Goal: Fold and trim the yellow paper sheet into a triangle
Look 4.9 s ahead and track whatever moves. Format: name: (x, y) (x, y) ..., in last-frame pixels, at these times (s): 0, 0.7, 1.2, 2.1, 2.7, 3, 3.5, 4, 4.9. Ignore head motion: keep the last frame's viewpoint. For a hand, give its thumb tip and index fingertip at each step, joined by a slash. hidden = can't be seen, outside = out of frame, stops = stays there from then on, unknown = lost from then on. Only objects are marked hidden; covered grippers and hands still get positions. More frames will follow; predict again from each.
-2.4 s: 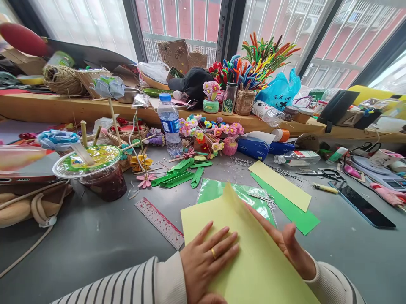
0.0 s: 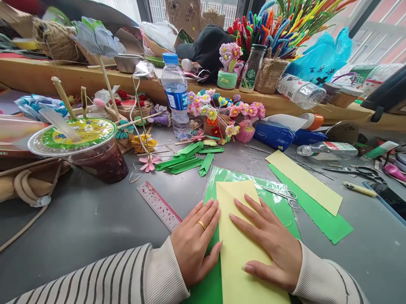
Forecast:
left hand: (217, 241)/(225, 213) (221, 245)/(225, 213) (222, 246)/(226, 213) (226, 236)/(230, 208) (235, 224)/(231, 197) (248, 252)/(231, 200) (245, 250)/(232, 199) stops

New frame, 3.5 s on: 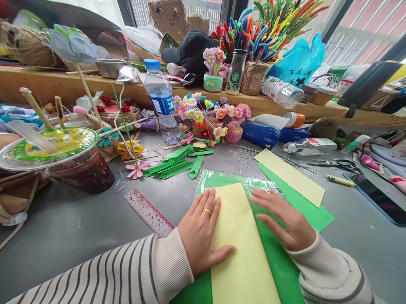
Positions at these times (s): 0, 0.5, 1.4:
right hand: (260, 219)/(249, 200) (259, 199)/(258, 204) (227, 239)/(227, 200)

